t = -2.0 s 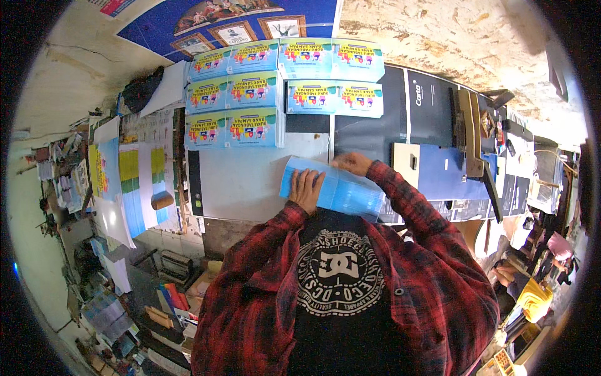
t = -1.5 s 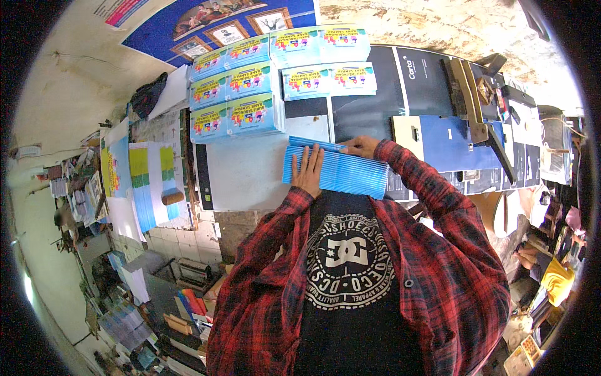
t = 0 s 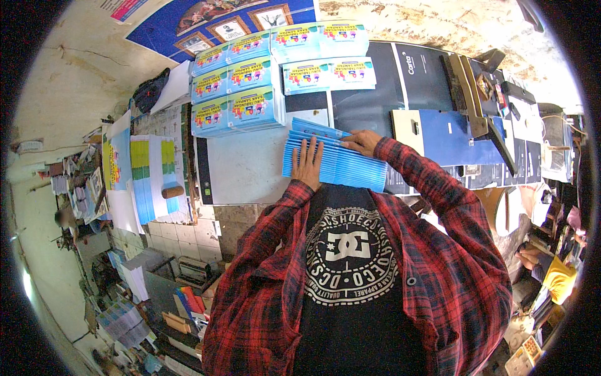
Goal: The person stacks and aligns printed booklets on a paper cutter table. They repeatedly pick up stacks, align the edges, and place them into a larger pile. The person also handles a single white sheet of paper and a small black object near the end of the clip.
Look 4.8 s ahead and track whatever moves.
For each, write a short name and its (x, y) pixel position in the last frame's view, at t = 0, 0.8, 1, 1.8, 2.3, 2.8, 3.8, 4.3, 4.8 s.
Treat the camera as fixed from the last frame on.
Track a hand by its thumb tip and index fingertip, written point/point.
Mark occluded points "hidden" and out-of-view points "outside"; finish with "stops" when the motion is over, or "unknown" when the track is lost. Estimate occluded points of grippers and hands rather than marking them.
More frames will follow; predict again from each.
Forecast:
small batch of blue printed booklets: (333, 134) (334, 137) (335, 136) (335, 139) (336, 143) (337, 130) (326, 69) stops
right hand: (345, 145)/(342, 142) (346, 154)/(339, 144) (346, 153)/(340, 143) (347, 150)/(342, 142) (345, 152)/(342, 136) (350, 140)/(346, 129) (334, 104)/(335, 97) (339, 147)/(334, 136) (348, 144)/(338, 127)

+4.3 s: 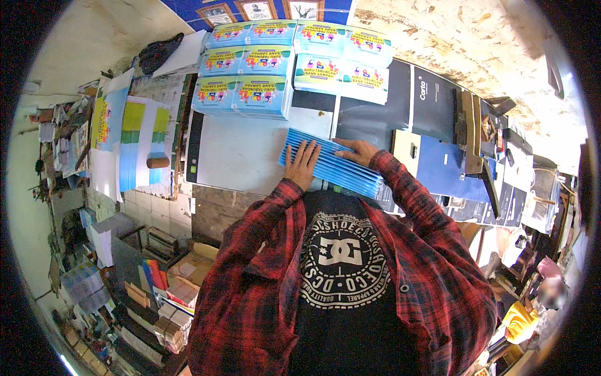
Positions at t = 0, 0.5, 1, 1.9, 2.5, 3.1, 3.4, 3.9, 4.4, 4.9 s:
bundle of blue printed booklets: (332, 164) (331, 169) (329, 172) (329, 172) (327, 174) (327, 176) (327, 176) (327, 177) (281, 186) (256, 175)
small batch of blue printed booklets: hidden (331, 142) (333, 142) (335, 144) (334, 146) (334, 145) (335, 145) (334, 145) (347, 141) (362, 84)
left hand: (314, 170)/(319, 147) (308, 168)/(317, 149) (306, 168)/(317, 147) (305, 169)/(317, 146) (308, 172)/(316, 144) (309, 169)/(316, 142) (309, 168)/(316, 142) (308, 173)/(314, 152) (259, 194)/(253, 187) (246, 188)/(239, 182)
right hand: (339, 153)/(335, 141) (346, 152)/(341, 133) (342, 162)/(337, 151) (349, 160)/(338, 135) (340, 171)/(337, 156) (336, 178)/(341, 155) (337, 179)/(340, 155) (344, 156)/(342, 141) (355, 147)/(356, 138) (362, 84)/(358, 83)

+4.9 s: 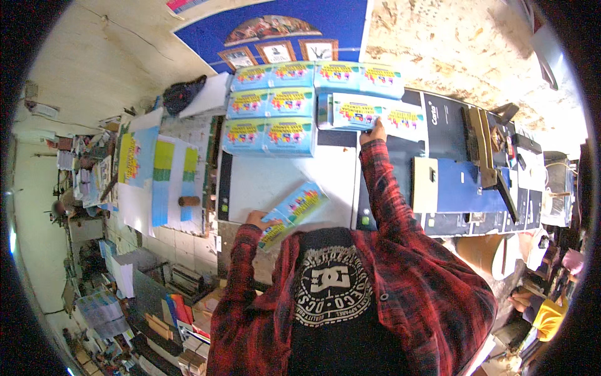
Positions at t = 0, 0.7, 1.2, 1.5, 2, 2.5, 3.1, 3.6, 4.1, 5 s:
thick stack of blue printed booklets: (361, 112) (357, 114) (365, 114) (381, 132) (371, 199) (366, 199) (361, 206) (365, 207) (363, 211) (364, 196)
bundle of blue printed booklets: (289, 212) (271, 193) (265, 194) stops
small batch of blue printed booklets: (377, 118) (357, 112) hidden hidden hidden hidden hidden hidden hidden hidden
left hand: (278, 226)/(271, 220) (248, 198)/(235, 187) (225, 210)/(213, 204) (231, 189)/(220, 180) (347, 201)/(362, 170) (329, 195)/(336, 181) (302, 186)/(311, 177) (318, 193)/(317, 180) (319, 213)/(319, 185) (331, 203)/(318, 173)
right hand: (378, 117)/(374, 117) (361, 111)/(354, 125) (360, 110)/(363, 123) (376, 134)/(389, 139) (364, 199)/(366, 182) (394, 210)/(395, 198) (413, 193)/(403, 185) (411, 201)/(405, 190) (401, 238)/(408, 199) (396, 207)/(413, 182)

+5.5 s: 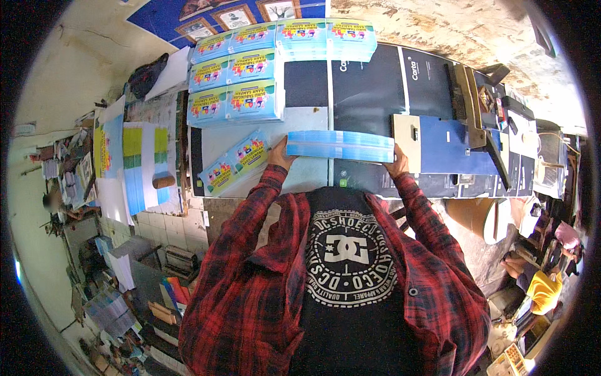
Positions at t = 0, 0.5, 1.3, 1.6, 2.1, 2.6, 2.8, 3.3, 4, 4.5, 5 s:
thick stack of blue printed booklets: (340, 147) (348, 88) (343, 77) (342, 100) (341, 121) (332, 153) (331, 163) (331, 163) (352, 119) (345, 77) (333, 78)
left hand: (300, 154)/(290, 134) (311, 85)/(300, 88) (321, 76)/(299, 74) (335, 107)/(338, 117) (342, 129)/(329, 119) (324, 159)/(329, 145) (322, 167)/(329, 152) (290, 171)/(287, 144) (305, 112)/(299, 108) (307, 70)/(291, 76) (327, 111)/(326, 103)
right hand: (380, 158)/(388, 141) (386, 88)/(389, 92) (378, 84)/(383, 91) (369, 125)/(373, 129) (375, 150)/(388, 144) (376, 165)/(385, 141) (374, 174)/(379, 157) (373, 174)/(380, 158) (400, 125)/(397, 116) (384, 82)/(382, 83) (376, 77)/(376, 82)

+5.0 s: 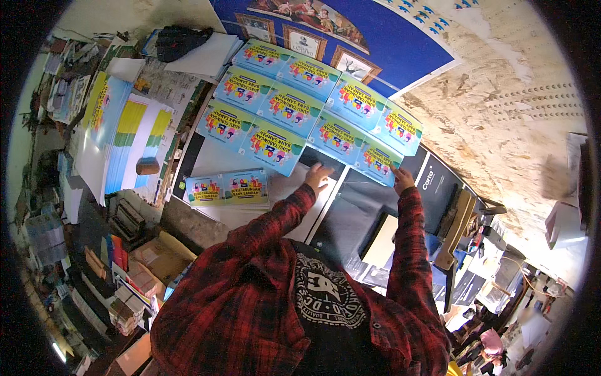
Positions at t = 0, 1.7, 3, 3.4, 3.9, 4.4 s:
bundle of blue printed booklets: (226, 189) (244, 188) (323, 211) (334, 212) stops
left hand: (334, 182)/(337, 172) (226, 202)/(225, 171) (321, 208)/(324, 194) (314, 259)/(320, 250) (320, 309)/(323, 301) (351, 290)/(343, 275)
right hand: (393, 168)/(390, 169) (266, 191)/(283, 180) (319, 276)/(333, 276) (276, 310)/(279, 310) (273, 328)/(272, 327) (261, 345)/(257, 343)

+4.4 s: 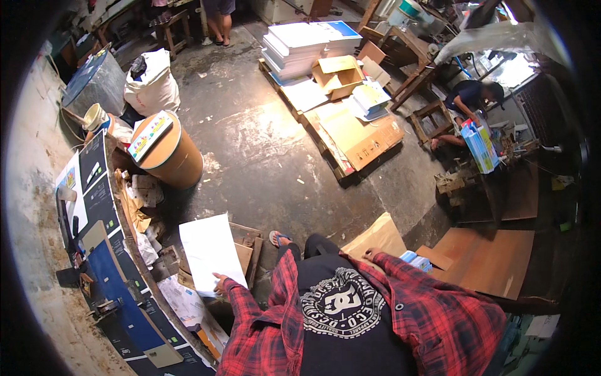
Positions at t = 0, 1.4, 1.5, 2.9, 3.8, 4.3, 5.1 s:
white sheet of paper: (212, 254) (213, 262) (217, 271) (235, 343) stops
wooden stool: (230, 258) (220, 263) (224, 272) (228, 328) stops
black smartphone: hidden hidden (71, 291) (69, 282) (69, 240) (63, 255) (69, 268)
left hand: (214, 271)/(216, 291) (215, 286)/(228, 289) (220, 299)/(234, 295) (245, 341)/(251, 334) (243, 248)/(243, 242) (256, 258)/(257, 253) (230, 284)/(233, 277)
right hand: (361, 255)/(366, 252) (212, 239)/(219, 227) (214, 249)/(220, 236) (77, 291)/(68, 271) (61, 223)/(68, 243) (55, 241)/(61, 260) (61, 258)/(68, 272)

